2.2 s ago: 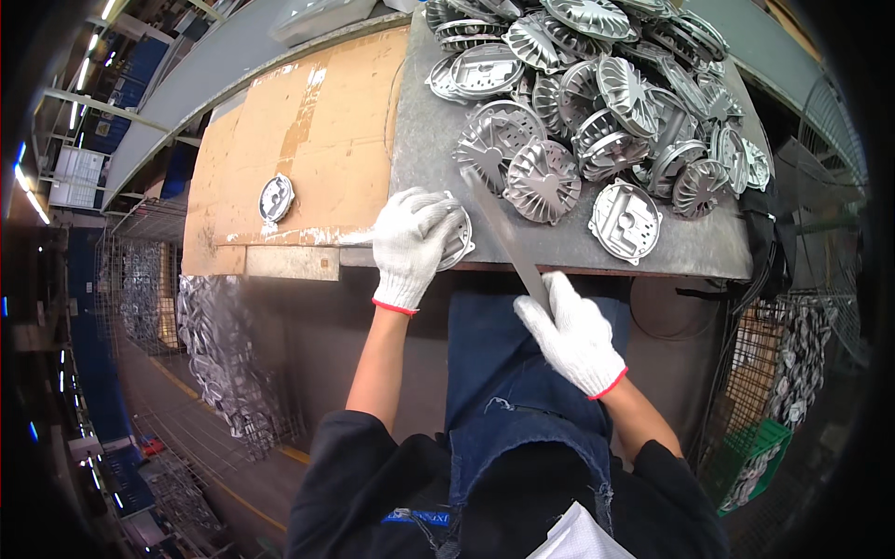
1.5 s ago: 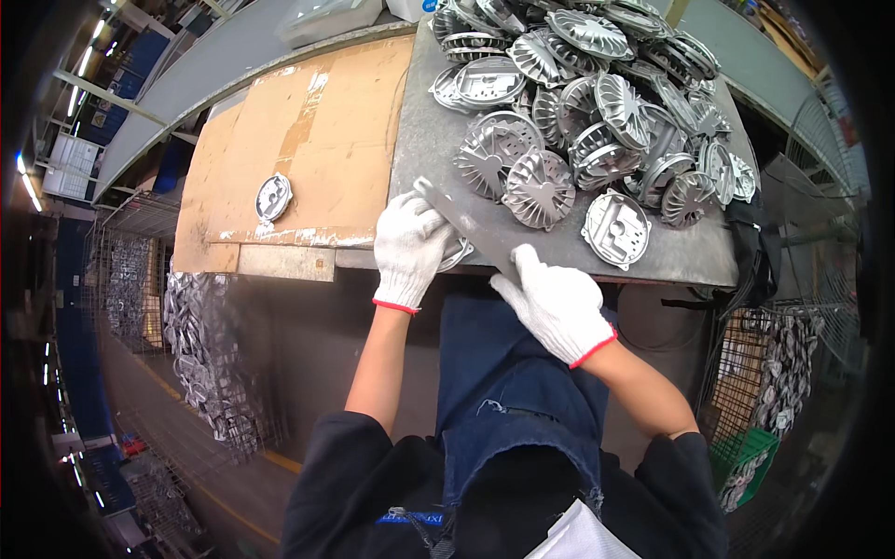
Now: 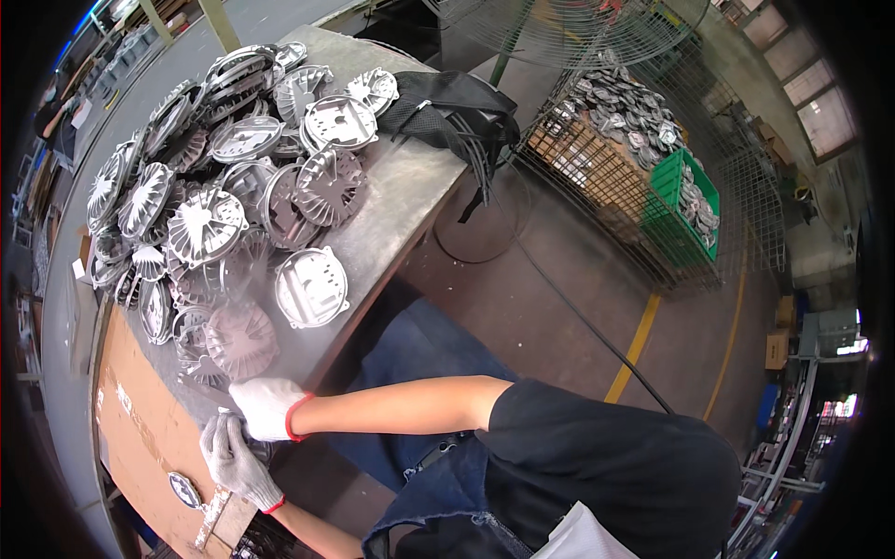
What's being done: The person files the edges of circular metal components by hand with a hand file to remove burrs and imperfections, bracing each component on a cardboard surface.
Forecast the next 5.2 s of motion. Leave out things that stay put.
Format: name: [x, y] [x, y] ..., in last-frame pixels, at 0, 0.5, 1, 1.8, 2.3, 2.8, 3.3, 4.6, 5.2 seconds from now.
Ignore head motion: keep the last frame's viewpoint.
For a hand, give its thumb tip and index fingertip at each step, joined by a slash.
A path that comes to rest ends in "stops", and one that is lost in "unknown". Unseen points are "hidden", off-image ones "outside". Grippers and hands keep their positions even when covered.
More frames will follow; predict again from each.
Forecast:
flat metal hand file: hidden [231, 403] [241, 403] [220, 391] [262, 408] [225, 396] [217, 395] [217, 400] [271, 339]
round finned metal casting: [248, 440] [246, 435] [248, 434] [248, 425] [251, 427] [248, 436] [244, 438] [239, 442] [167, 485]
left hand: [232, 426]/[226, 421] [236, 416]/[227, 410] [232, 424]/[225, 419] [253, 408]/[244, 407] [254, 407]/[245, 408] [253, 418]/[244, 414] [245, 417]/[239, 416] [223, 449]/[231, 447] [242, 373]/[244, 366]
right hand: [248, 423]/[249, 402] [250, 415]/[254, 397] [284, 441]/[287, 404] [292, 440]/[290, 403] [307, 420]/[303, 391] [257, 430]/[262, 400] [253, 425]/[256, 395] [260, 431]/[261, 401] [321, 391]/[328, 375]

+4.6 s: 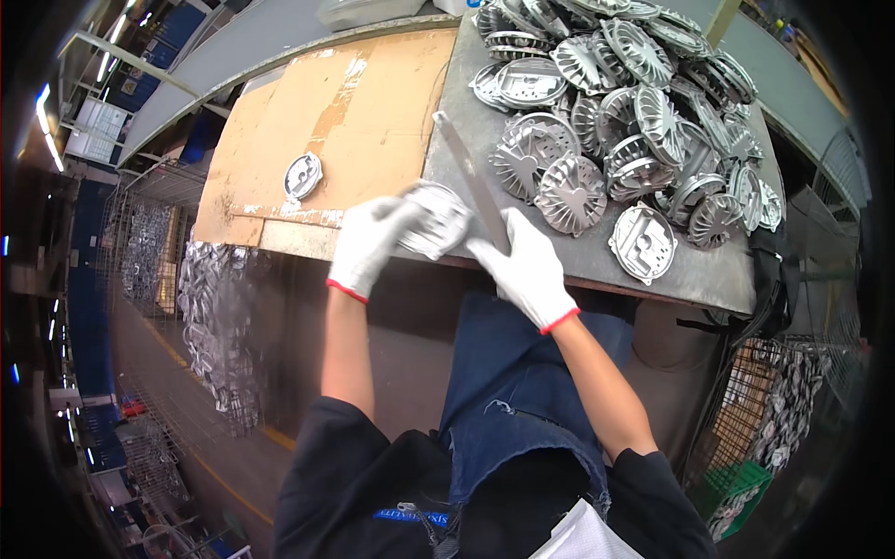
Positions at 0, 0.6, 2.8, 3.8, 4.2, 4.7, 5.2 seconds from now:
flat metal hand file: [474, 182] [578, 221] [514, 171] [480, 171] [472, 173] [527, 240] [502, 177]
round finned metal casting: [434, 219] [311, 152] stops
round finned metal casting: [571, 194] [571, 194] [463, 224] [457, 230] [450, 230] [460, 229] [460, 229]
left hand: [416, 206]/[417, 212] [541, 205]/[534, 201] [472, 198]/[466, 188] [478, 207]/[472, 197] [454, 180]/[450, 167] [468, 206]/[465, 199] [479, 219]/[473, 204]
right hand: [475, 243]/[495, 228] [553, 289]/[571, 290] [523, 258]/[546, 240] [472, 224]/[504, 214] [465, 226]/[493, 219] [524, 302]/[547, 282] [513, 271]/[542, 256]

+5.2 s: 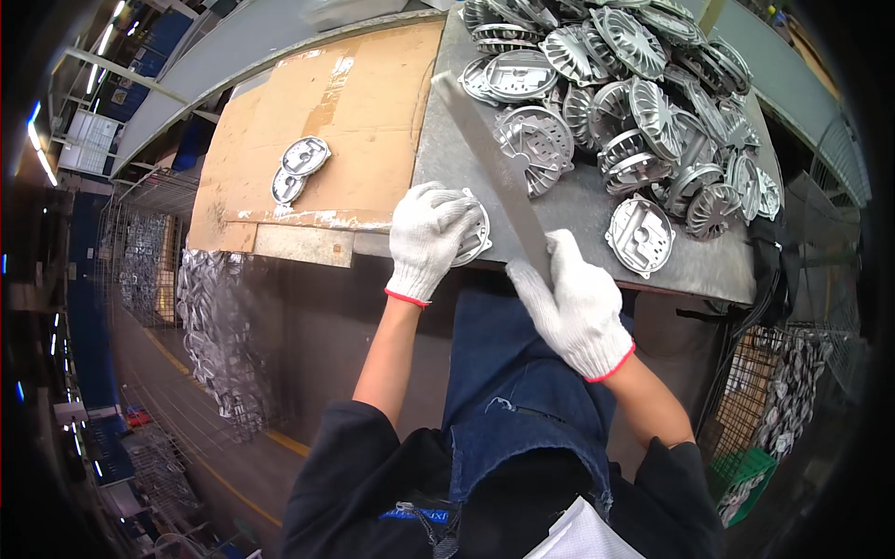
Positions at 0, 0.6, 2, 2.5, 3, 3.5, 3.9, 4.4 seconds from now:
flat metal hand file: [496, 175] [490, 208] [506, 205] [525, 240] [511, 182] [476, 169] stops
left hand: [474, 217]/[468, 203] [475, 218]/[470, 204] [469, 199]/[466, 189] [481, 215]/[474, 204] [484, 219]/[477, 210] [483, 221]/[477, 209] [481, 209]/[477, 198] [479, 209]/[473, 201]
right hand: [510, 270]/[539, 254] [519, 276]/[544, 256] [503, 268]/[526, 249] [535, 308]/[556, 296] [526, 267]/[554, 255] [475, 237]/[508, 219] [473, 221]/[492, 209] [472, 218]/[495, 212]

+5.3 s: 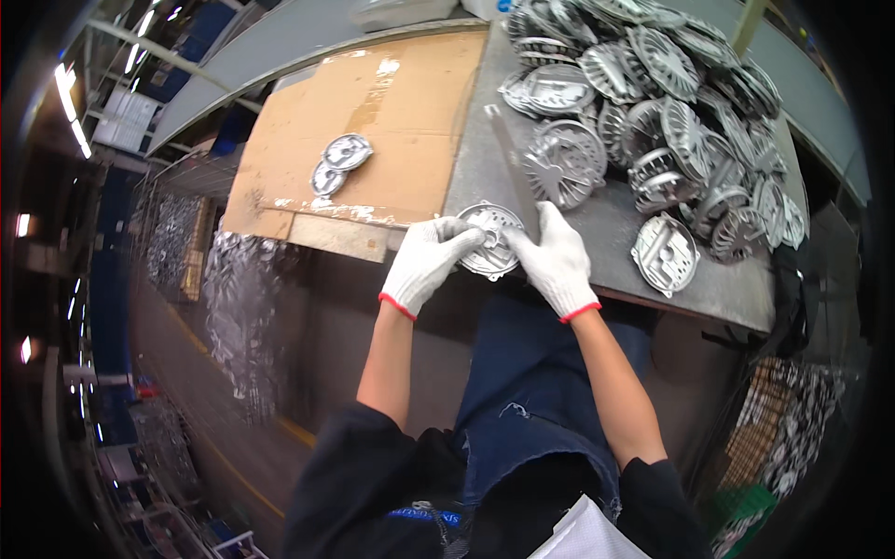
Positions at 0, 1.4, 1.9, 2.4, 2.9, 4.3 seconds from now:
flat metal hand file: [515, 172] [595, 200] [571, 188] [570, 188] [521, 193] [519, 185]
round finned metal casting: [489, 239] [311, 145] stops
round finned metal casting: [558, 173] [486, 210] [495, 226] [494, 227] [498, 229] [500, 234]
left hand: [477, 234]/[477, 238] [489, 253]/[494, 238] [486, 194]/[480, 187] [497, 188]/[488, 185] [502, 197]/[496, 189] [512, 195]/[508, 184]
right hand: [506, 229]/[537, 209] [576, 265]/[589, 262] [561, 252]/[580, 245] [561, 252]/[582, 243] [537, 245]/[565, 231] [513, 232]/[540, 227]

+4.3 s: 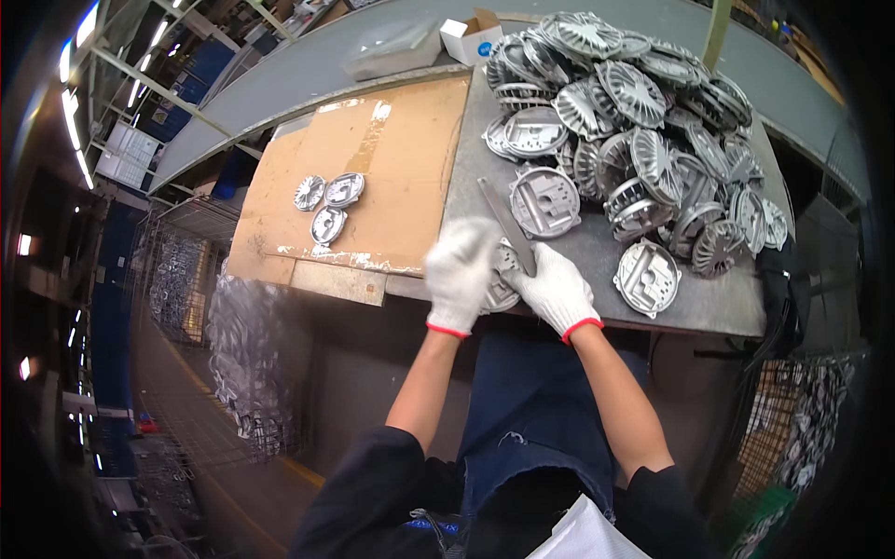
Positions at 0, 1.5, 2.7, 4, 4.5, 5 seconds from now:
flat metal hand file: [509, 228] [535, 222] [513, 232] [542, 241] [537, 236] [506, 224]
left hand: [502, 239]/[498, 229] [516, 263]/[510, 254] [513, 258]/[512, 247] [519, 269]/[516, 260] [522, 269]/[517, 261] [513, 283]/[515, 265]
right hand: [505, 273]/[531, 266] [547, 305]/[573, 293] [505, 275]/[537, 267] [550, 316]/[578, 300] [550, 310]/[575, 297] [504, 274]/[537, 254]

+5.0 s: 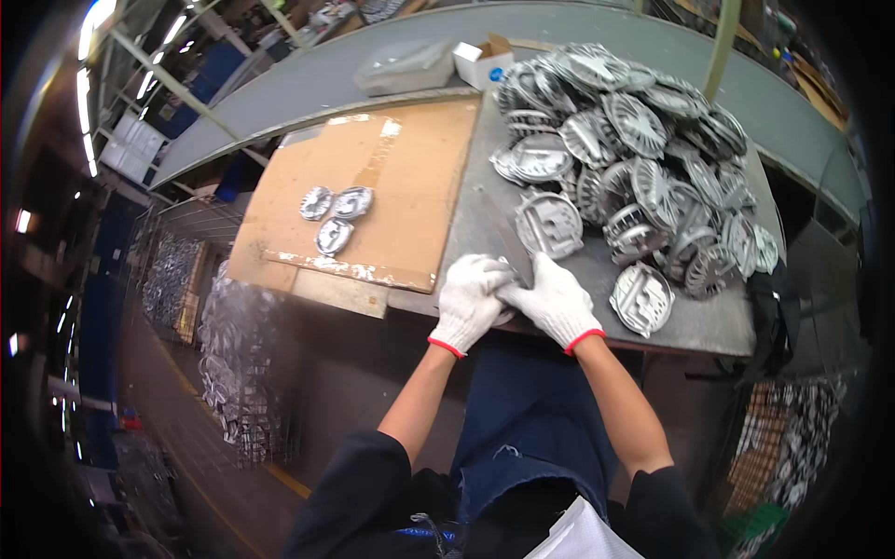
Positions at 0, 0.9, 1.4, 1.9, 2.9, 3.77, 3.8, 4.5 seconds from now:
flat metal hand file: [506, 240] [508, 242] [506, 245] [507, 241] [553, 226] [555, 226] [554, 227] [519, 263]
round finned metal casting: [492, 293] [492, 290] [486, 292] [490, 296] [336, 178] stops
round finned metal casting: [548, 225] [548, 225] [548, 225] [548, 225] [555, 239] [490, 280] [491, 281] [497, 284]
left hand: [510, 298]/[513, 281] [516, 277]/[513, 272] [509, 274]/[507, 265] [487, 288]/[484, 289] [540, 226]/[537, 229] [494, 247]/[492, 245] [496, 247]/[493, 245] [510, 259]/[502, 248]
right hand: [502, 288]/[534, 271] [510, 285]/[528, 275] [506, 289]/[526, 280] [506, 290]/[531, 274] [532, 292]/[542, 287] [534, 294]/[544, 290] [534, 295]/[545, 290] [539, 302]/[561, 289]

